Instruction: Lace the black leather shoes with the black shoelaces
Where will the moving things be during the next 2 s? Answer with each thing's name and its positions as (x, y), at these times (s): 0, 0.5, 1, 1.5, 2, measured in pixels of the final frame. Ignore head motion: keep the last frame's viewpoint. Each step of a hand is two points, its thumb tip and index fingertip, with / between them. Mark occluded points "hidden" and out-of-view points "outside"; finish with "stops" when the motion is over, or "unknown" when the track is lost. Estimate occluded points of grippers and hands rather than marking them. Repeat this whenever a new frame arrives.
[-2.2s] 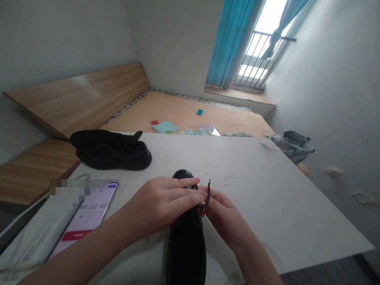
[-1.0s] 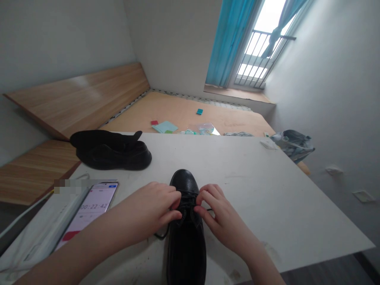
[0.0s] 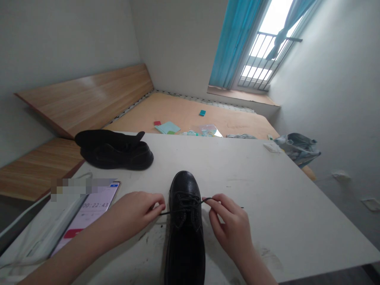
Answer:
black shoelace: (188, 206) (190, 199) (193, 210) (189, 215) (187, 208)
left hand: (162, 208)/(159, 219) (185, 207)/(189, 203) (188, 215)/(193, 217) (184, 219)/(183, 221) (173, 209)/(170, 215)
right hand: (214, 207)/(203, 204) (202, 195)/(195, 195) (184, 220)/(189, 226) (187, 218)/(192, 221) (207, 209)/(205, 214)

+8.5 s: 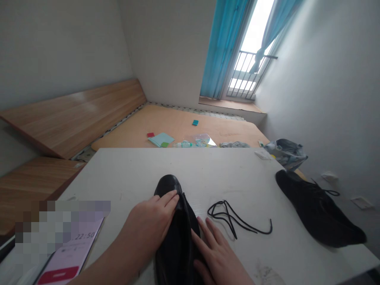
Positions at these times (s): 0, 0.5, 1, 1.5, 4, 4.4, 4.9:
black leather shoe: (175, 234) (180, 242) (184, 245) (176, 250) (170, 246) stops
black insole: (188, 234) (214, 234) (221, 235) (197, 254) (180, 244) (180, 250) (180, 254)
left hand: (167, 209)/(178, 198) (173, 208)/(179, 207) (161, 226)/(174, 230) (159, 242)/(180, 218) (152, 243)/(182, 212) (156, 240)/(182, 213) (155, 240)/(182, 214)
right hand: (205, 263)/(188, 230) (224, 265)/(219, 238) (231, 254)/(226, 231) outside/(203, 284) (170, 261)/(164, 242) (196, 267)/(191, 262) (205, 283)/(199, 280)

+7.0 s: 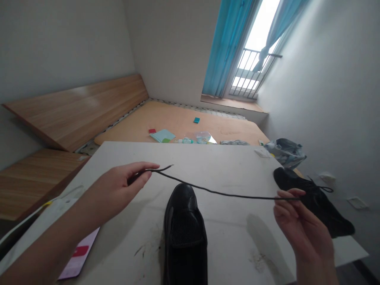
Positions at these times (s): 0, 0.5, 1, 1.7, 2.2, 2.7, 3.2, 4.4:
black leather shoe: (185, 234) (185, 234) (185, 234) (187, 241) (187, 243) (186, 244) (187, 248) (183, 246)
black shoelace: (220, 193) (243, 199) (218, 226) (205, 215) (206, 217) (207, 213) (209, 216) (178, 204)
left hand: (152, 173)/(156, 170) (142, 175)/(145, 174) (129, 163)/(119, 164) (192, 216)/(192, 217) (195, 216)/(198, 212) (195, 212)/(196, 215) (201, 214)/(200, 216) (177, 192)/(180, 197)

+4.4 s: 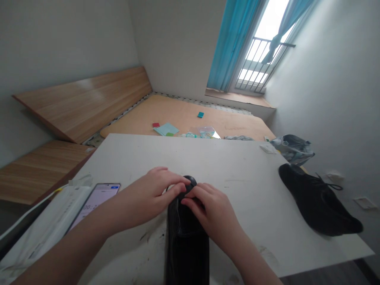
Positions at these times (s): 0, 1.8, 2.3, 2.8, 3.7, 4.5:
black leather shoe: (187, 234) (187, 230) (188, 239) (190, 220) stops
black shoelace: (182, 195) (190, 192) (197, 209) (209, 239) (207, 210) (212, 232)
left hand: (181, 182)/(183, 188) (159, 199)/(162, 206) (180, 247)/(217, 226) (198, 252)/(198, 263) (201, 213)/(201, 219) (210, 228)/(213, 232)
right hand: (185, 199)/(187, 204) (216, 186)/(215, 191) unknown

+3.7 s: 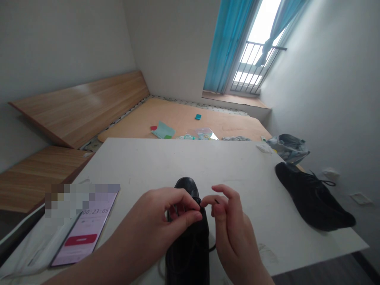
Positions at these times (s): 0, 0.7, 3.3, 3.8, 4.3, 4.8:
black shoelace: (205, 208) (209, 228) (186, 239) (190, 243) (197, 251) (199, 164)
left hand: (199, 212)/(199, 217) (208, 225)/(210, 229) (192, 228)/(201, 205) (190, 235)/(195, 190) (193, 232)/(193, 191) (192, 185)/(187, 193)
right hand: (215, 206)/(209, 196) (209, 227)/(217, 232) outside unknown

